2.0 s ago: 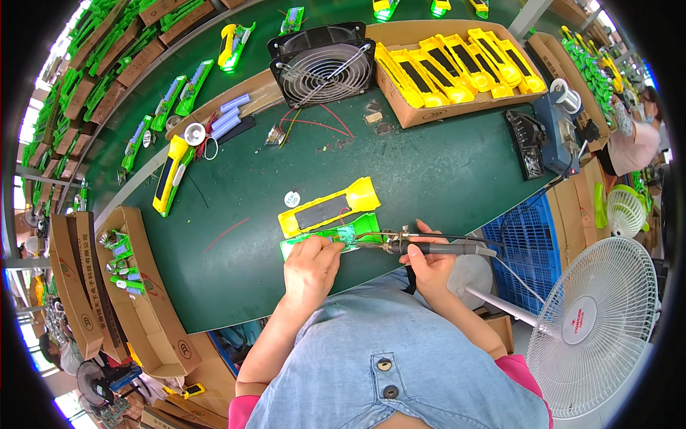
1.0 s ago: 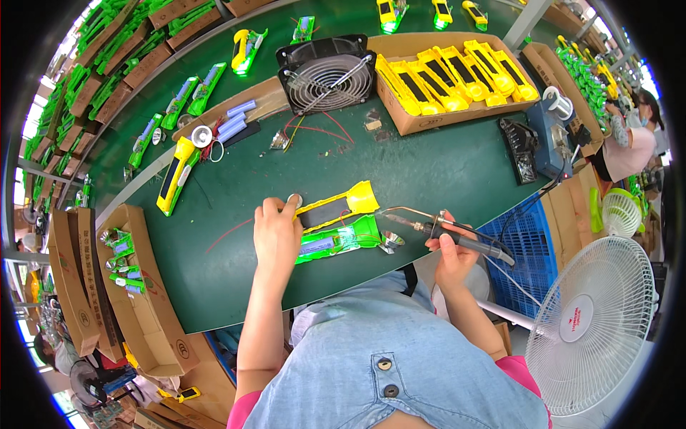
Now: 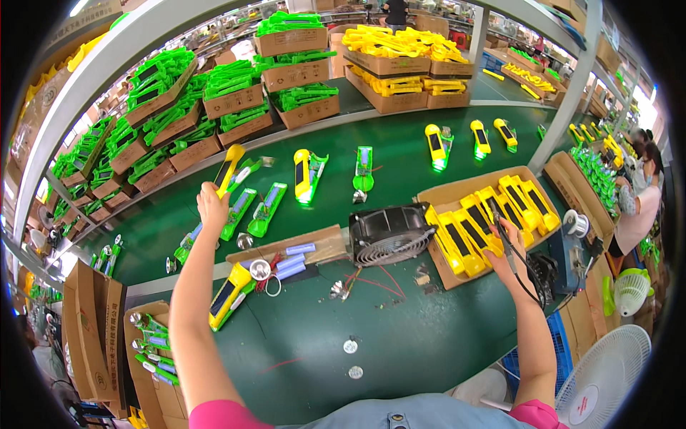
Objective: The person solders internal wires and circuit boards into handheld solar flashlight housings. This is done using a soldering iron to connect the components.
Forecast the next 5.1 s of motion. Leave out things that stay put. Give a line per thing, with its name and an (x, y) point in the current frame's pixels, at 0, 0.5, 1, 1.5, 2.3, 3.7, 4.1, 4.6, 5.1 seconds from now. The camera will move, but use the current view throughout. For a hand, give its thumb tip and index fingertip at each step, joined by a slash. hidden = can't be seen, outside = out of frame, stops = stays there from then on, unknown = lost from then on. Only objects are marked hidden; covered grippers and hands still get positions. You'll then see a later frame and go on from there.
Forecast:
soldering iron: (502, 227) (495, 224) (511, 268) (446, 346) (436, 363) (428, 360) (448, 371) (448, 367) (446, 366)
yellow solar flashlight cover: (227, 172) (252, 188) stops
green flashlight housing with circuit: (242, 175) (262, 186) stops
yellow solar flashlight cover: (474, 233) (477, 234) (480, 246) (414, 337) (396, 354) (384, 370) (388, 371) stops
green flashlight housing with circuit: (238, 212) (255, 196) (215, 198) (364, 384) (381, 395) (381, 395) (381, 395) (381, 395) (364, 393)
left hand: (230, 197)/(218, 190) (261, 196)/(251, 194) (222, 207)/(214, 181) (340, 382)/(324, 374) (375, 379)/(377, 377) (358, 372)/(358, 373) (357, 371)/(357, 373) (357, 371)/(358, 371) (387, 393)/(392, 389)
right hand: (490, 255)/(503, 222) (486, 257)/(496, 217) (493, 273)/(510, 247) (436, 351)/(445, 335) (429, 363)/(433, 352) (412, 366)/(413, 359) (438, 374)/(444, 362) (428, 379)/(438, 356) (427, 378)/(438, 354)

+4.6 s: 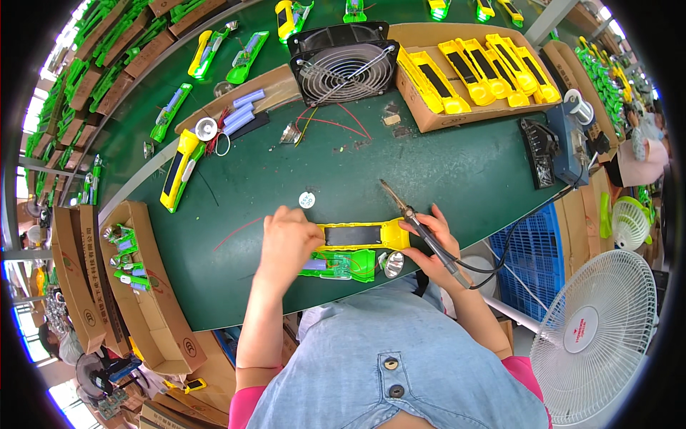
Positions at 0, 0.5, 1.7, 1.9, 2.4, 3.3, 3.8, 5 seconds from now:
soldering iron: (427, 236) (424, 234) (423, 228) (425, 231) (423, 236) (423, 231) (430, 242) (395, 226)
yellow solar flashlight cover: (354, 235) (355, 234) (332, 235) (331, 235) (331, 235) (331, 235) (331, 234) (333, 214)
green flashlight housing with circuit: (337, 265) (323, 265) (320, 264) (320, 264) (320, 264) (320, 264) (320, 264) (340, 242)
left hand: (318, 238)/(319, 237) (355, 267)/(360, 261) (341, 239)/(342, 239) (340, 241)/(342, 240) (340, 240)/(341, 240) (343, 237)/(340, 237) (342, 238)/(339, 237) (340, 245)/(338, 240)
right hand: (404, 251)/(413, 219) (402, 248)/(414, 216) (404, 233)/(405, 223) (405, 237)/(406, 225) (404, 241)/(405, 229) (403, 237)/(405, 225) (408, 244)/(409, 232) (378, 252)/(378, 205)

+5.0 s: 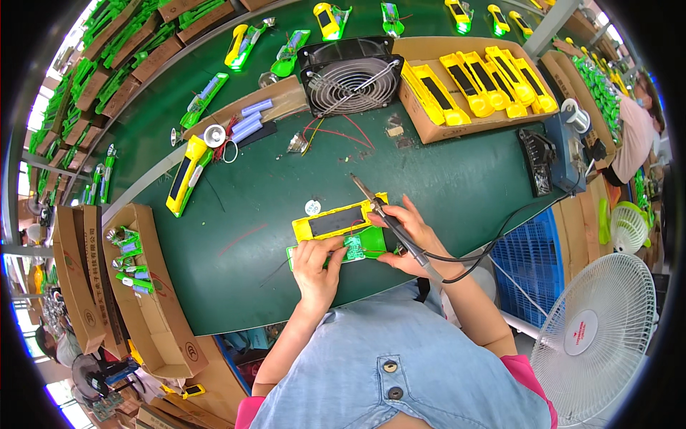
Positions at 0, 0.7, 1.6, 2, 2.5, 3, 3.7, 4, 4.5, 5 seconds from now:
soldering iron: (399, 232) (426, 261) (423, 262) (434, 260) (434, 270) (426, 269) (426, 266) (426, 265) (440, 258) (465, 248)
left hand: (345, 250)/(344, 245) (345, 255)/(343, 253) (343, 252)/(341, 254) (343, 252)/(340, 253) (328, 264)/(319, 263) (337, 264)/(343, 256) (339, 268)/(350, 256) (339, 269)/(349, 255) (340, 267)/(350, 256) (298, 218)/(302, 202)
right hand: (382, 258)/(383, 212) (415, 261)/(423, 248) (406, 262)/(412, 251) (420, 256)/(426, 247) (415, 268)/(422, 257) (409, 271)/(415, 257) (409, 267)/(416, 254) (409, 265)/(414, 254) (428, 257)/(432, 244) (456, 250)/(462, 234)

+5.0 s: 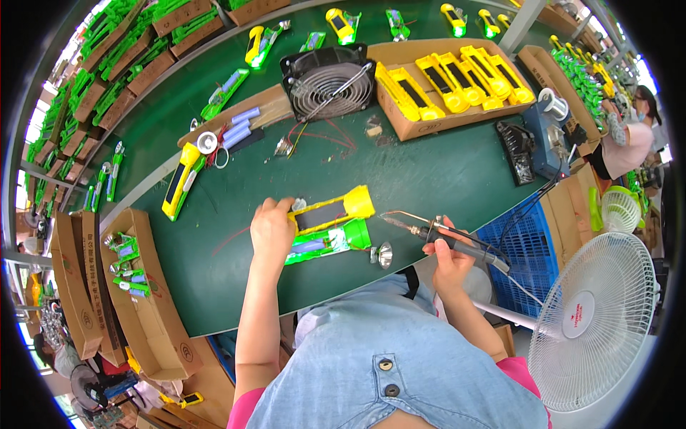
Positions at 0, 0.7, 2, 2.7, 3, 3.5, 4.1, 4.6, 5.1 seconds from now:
soldering iron: (448, 240) (517, 120) (439, 209) (429, 223) (427, 230) (427, 233) (401, 251) (393, 231) (403, 234)
yellow solar flashlight cover: (327, 212) (188, 80) (207, 88) stops
green flashlight housing with circuit: (327, 242) (209, 87) (220, 88) stops
yellow solar flashlight cover: hidden (487, 65) (397, 206) (386, 207) (386, 208) (385, 210) (349, 232) stops
green flashlight housing with circuit: (126, 252) hidden (136, 252) (235, 247) (314, 255) (310, 252) (324, 251) stops
left hand: (287, 221)/(291, 206) (193, 119)/(176, 116) (131, 264)/(128, 255) (222, 216)/(196, 208) (282, 236)/(266, 229) (364, 262)/(369, 254) (313, 231)/(312, 231) stops
right hand: (439, 243)/(444, 227) (503, 112)/(514, 99) (434, 212)/(437, 193) (428, 225)/(429, 210) (427, 229)/(427, 213) (424, 231)/(425, 218) (385, 253)/(390, 235) (376, 233)/(376, 226) (384, 237)/(385, 227)

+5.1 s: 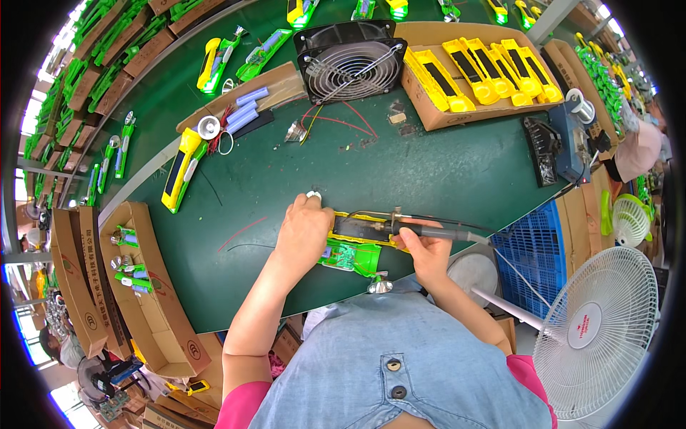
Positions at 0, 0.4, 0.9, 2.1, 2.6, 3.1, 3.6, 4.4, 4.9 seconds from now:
soldering iron: (423, 231) (429, 241) (428, 240) (450, 215) (445, 220) (429, 250) (391, 230) (447, 267) (438, 263)
yellow solar flashlight cover: (362, 228) (367, 229) (369, 229) (351, 224) (351, 223) (350, 222) (353, 221) (356, 202) (356, 202)
green flashlight housing with circuit: (341, 255) (341, 255) (341, 255) (341, 255) (341, 255) (341, 255) (341, 255) (348, 236) (348, 237)
left hand: (326, 222)/(327, 223) (324, 224)/(327, 223) (334, 229)/(335, 227) (359, 228)/(359, 228) (357, 229)/(358, 229) (356, 228)/(356, 229) (355, 228)/(350, 226) (348, 260)/(356, 248) (350, 262)/(358, 249)
right hand: (404, 233)/(404, 221) (410, 255)/(428, 229) (408, 253)/(420, 222) (432, 222)/(432, 210) (424, 224)/(425, 214) (408, 254)/(416, 234) (382, 237)/(387, 212) (421, 264)/(429, 248) (422, 263)/(430, 250)

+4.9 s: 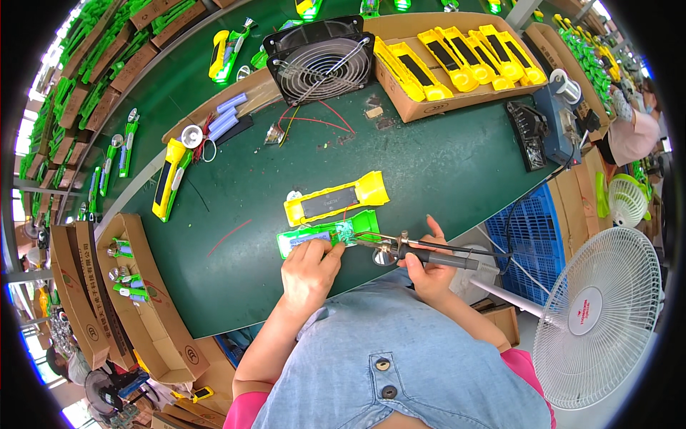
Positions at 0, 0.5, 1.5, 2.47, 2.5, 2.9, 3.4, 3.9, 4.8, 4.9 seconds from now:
soldering iron: (423, 255) (421, 254) (449, 240) (497, 197) (499, 195) (496, 73) (485, 74) (476, 175) (415, 217) (402, 224)
yellow solar flashlight cover: (336, 201) (336, 201) (336, 201) (168, 65) (161, 60) (180, 70) stops
green flashlight housing with circuit: (330, 234) (329, 233) (336, 232) (192, 68) (180, 59) (189, 78) (195, 73) stops
green flashlight housing with circuit: (129, 146) (129, 146) (129, 146) (129, 146) (129, 146) (129, 146) (133, 105) (325, 244) (324, 257) (324, 257)
yellow solar flashlight cover: hidden hidden (446, 58) (446, 58) (446, 58) (446, 58) (453, 58) (425, 153) (358, 202) (348, 221)
yellow solar flashlight cover: hidden hidden (466, 53) (466, 53) (466, 53) (466, 53) (467, 54) (436, 143) (436, 158) (436, 158)
left hand: (335, 259)/(342, 246) (336, 257)/(342, 245) (319, 235)/(320, 222) (184, 122)/(161, 114) (178, 110)/(157, 104) (186, 94)/(171, 97) (145, 135)/(131, 135) (307, 256)/(307, 224) (324, 225)/(322, 212) (319, 232)/(314, 209)
right hand: (407, 257)/(415, 243) (406, 255)/(412, 242) (437, 240)/(443, 227) (485, 195)/(493, 184) (486, 189)/(495, 179) (479, 89)/(498, 63) (479, 69)/(478, 55) (464, 173)/(475, 153) (410, 221)/(413, 205) (400, 230)/(402, 213)

